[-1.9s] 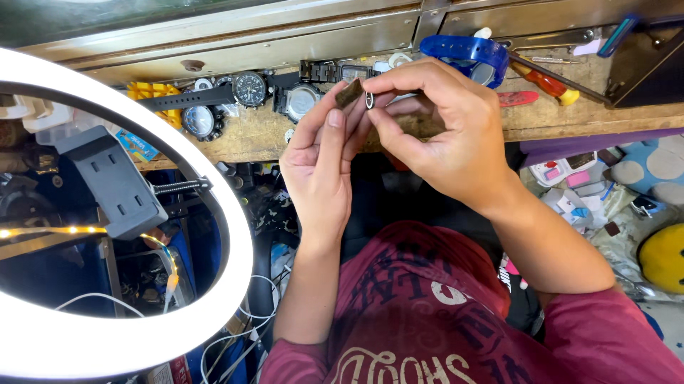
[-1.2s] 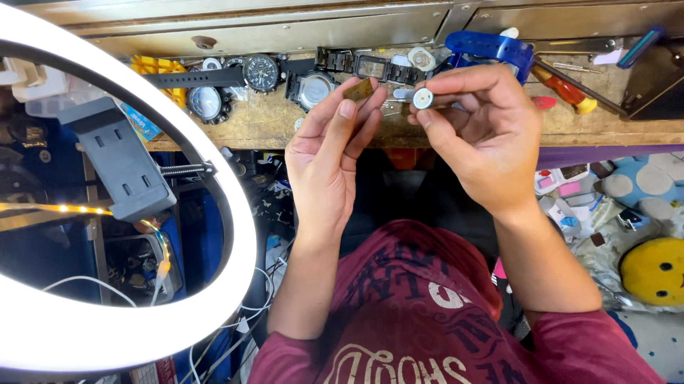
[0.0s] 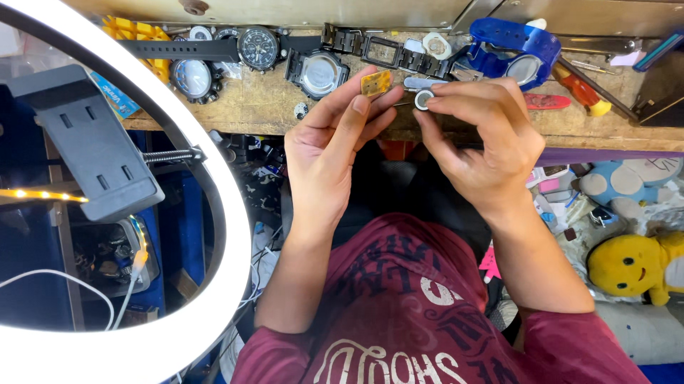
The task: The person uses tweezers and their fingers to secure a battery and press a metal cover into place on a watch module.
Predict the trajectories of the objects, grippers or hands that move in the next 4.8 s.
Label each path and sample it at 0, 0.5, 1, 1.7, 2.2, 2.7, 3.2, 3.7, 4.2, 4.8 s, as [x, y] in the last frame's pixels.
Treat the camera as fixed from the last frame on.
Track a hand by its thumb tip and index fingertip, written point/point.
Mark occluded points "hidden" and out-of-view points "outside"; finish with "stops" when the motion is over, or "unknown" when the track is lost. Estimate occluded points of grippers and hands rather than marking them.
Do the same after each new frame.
rectangular watch dial, black with brass back: [376, 83] [375, 82] [376, 82] [352, 79] [370, 91] [375, 101] [375, 107] stops
small round watch movement: [424, 99] [418, 117] [418, 121] [418, 123] [424, 108] [423, 111] [428, 113] [417, 114] stops
left hand: [362, 103]/[371, 75] [362, 105]/[371, 74] [361, 102]/[370, 72] [343, 96]/[346, 64] [365, 122]/[375, 97] [374, 133]/[385, 105] [392, 123]/[401, 106] [400, 126]/[408, 109] [398, 123]/[407, 111] [408, 130]/[408, 97]
right hand: [420, 104]/[435, 101] [421, 123]/[426, 122] [437, 120]/[437, 112] [412, 129]/[421, 109] [414, 108]/[430, 97] [415, 110]/[431, 99] [415, 124]/[437, 101] [415, 123]/[429, 105] [413, 118]/[430, 101] [421, 119]/[432, 101]

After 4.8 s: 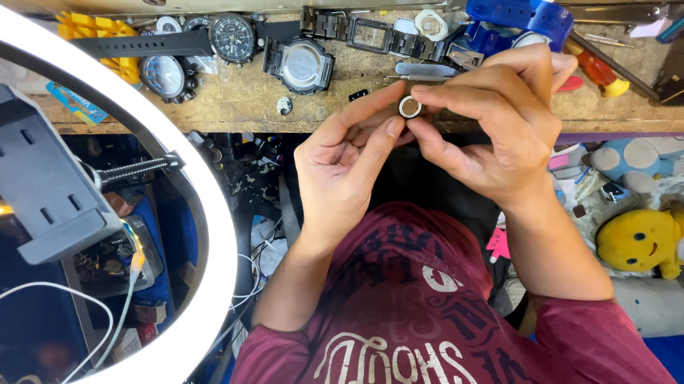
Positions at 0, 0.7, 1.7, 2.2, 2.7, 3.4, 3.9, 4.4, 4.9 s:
small round watch movement: [409, 107] [409, 109] [372, 111] [329, 103] [336, 108] [338, 108] [339, 100] [331, 102] [322, 101]
thin winding stem with crown: hidden hidden [390, 93] [390, 93] hidden hidden hidden hidden [435, 61]
left hand: [397, 127]/[396, 90] [398, 131]/[395, 97] [371, 131]/[365, 95] [328, 122]/[319, 85] [335, 126]/[332, 88] [322, 119]/[352, 89] [323, 113]/[351, 83] [319, 124]/[330, 83] [320, 123]/[320, 86]
right hand: [411, 114]/[423, 92] [413, 121]/[427, 96] [434, 80]/[430, 79] [403, 82]/[407, 86] [389, 73]/[399, 84] [391, 70]/[402, 86] [391, 64]/[404, 78] [420, 63]/[421, 65] [434, 57]/[453, 53]

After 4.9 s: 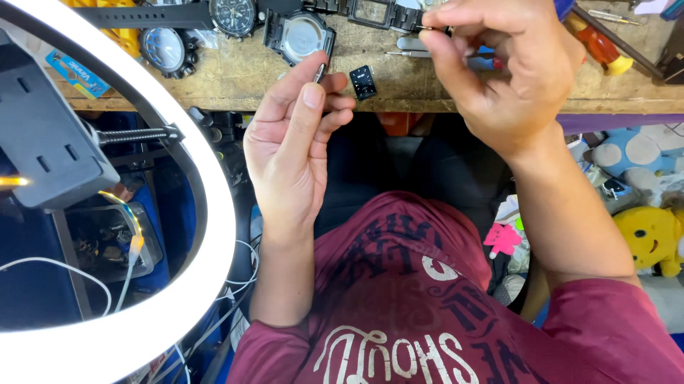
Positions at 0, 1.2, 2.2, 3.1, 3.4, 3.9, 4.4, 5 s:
small round watch movement: [320, 73] [390, 49] [397, 52] [392, 42] [390, 45] [389, 40] [388, 44] [389, 47]
thin winding stem with crown: [433, 29] [411, 52] [413, 54] [412, 48] [409, 50] [410, 46] [408, 50] [408, 52]
left hand: [317, 95]/[318, 58] [389, 72]/[383, 29] [400, 70]/[387, 40] [399, 67]/[383, 33] [395, 68]/[381, 40] [393, 63]/[379, 30] [394, 67]/[380, 34] [396, 69]/[380, 38]
right hand: [432, 26]/[452, 21] [414, 69]/[466, 21] [413, 60]/[469, 28] [410, 53]/[433, 33] [407, 47]/[423, 42] [410, 39]/[423, 38] [406, 43]/[423, 41] [408, 47]/[426, 44]

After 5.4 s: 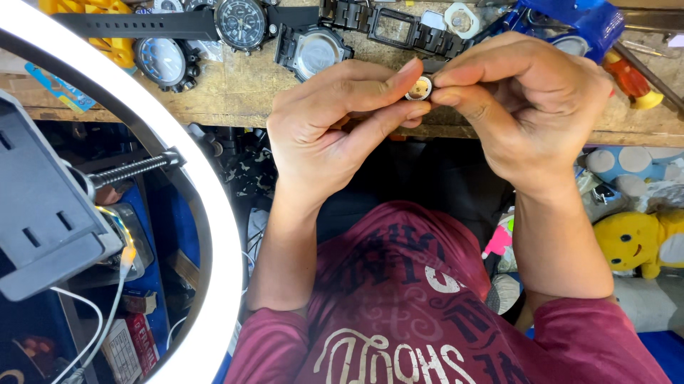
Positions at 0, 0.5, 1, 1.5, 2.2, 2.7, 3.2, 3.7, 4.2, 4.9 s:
right hand: [433, 84]/[451, 79] [429, 92]/[460, 69] [436, 77]/[454, 72] [432, 79]/[450, 74] [432, 82]/[451, 82] [432, 85]/[448, 79] [432, 85]/[450, 83] stops

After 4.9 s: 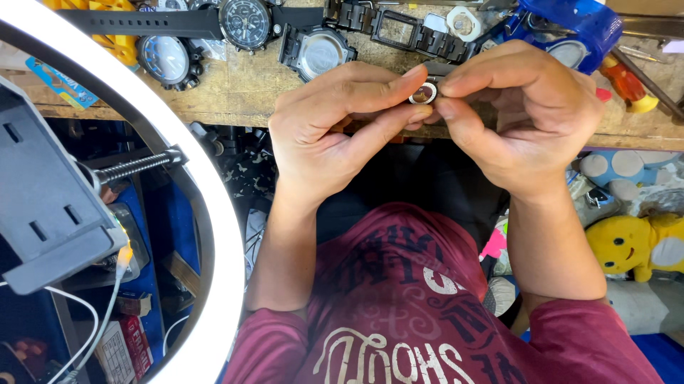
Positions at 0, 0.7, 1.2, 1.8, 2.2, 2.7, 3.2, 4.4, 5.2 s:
small round watch movement: [423, 94] [424, 94] [425, 97] [426, 93] [427, 92] [424, 89] [425, 92] [428, 89] [435, 107]
left hand: [426, 111]/[416, 86] [428, 115]/[418, 86] [427, 115]/[417, 89] [430, 116]/[419, 81] [427, 119]/[416, 77] [428, 113]/[415, 74] [427, 116]/[415, 77] [423, 103]/[418, 75] [371, 125]/[356, 96]
right hand: [441, 92]/[458, 84] [438, 96]/[457, 87] [444, 95]/[456, 94] [439, 98]/[460, 84] [442, 101]/[459, 87] [442, 92]/[459, 77] [442, 92]/[459, 84] [443, 84]/[453, 81] [452, 108]/[461, 119]

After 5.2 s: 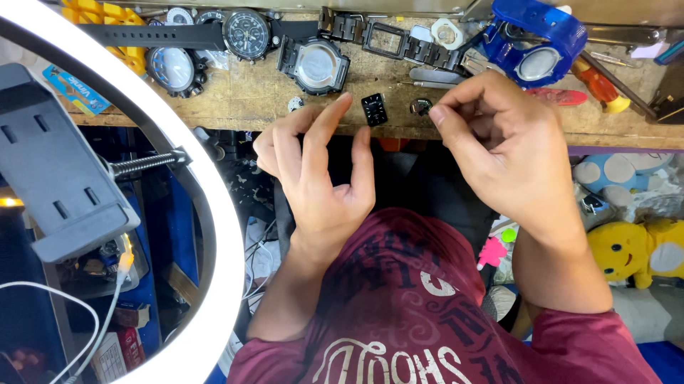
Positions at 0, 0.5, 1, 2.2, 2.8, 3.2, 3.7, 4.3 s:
small round watch movement: [420, 107] [379, 112] [373, 112] [376, 115] [376, 115] [376, 115] [376, 115] hidden
small silver precision screwdriver: [430, 84] hidden hidden [442, 89] [361, 92] [364, 89] [371, 84] [377, 87]
left hand: [362, 126]/[347, 98] [371, 129]/[365, 99] [371, 125]/[370, 98] [364, 130]/[357, 110] [369, 117]/[367, 105] [368, 105]/[364, 93] [373, 99]/[372, 86] [378, 101]/[374, 90]
right hand: [437, 109]/[445, 119] [401, 114]/[406, 119] [391, 113]/[407, 116] [465, 93]/[467, 85] [400, 116]/[393, 108] [395, 108]/[394, 101] [394, 107]/[396, 104] [397, 103]/[399, 109]

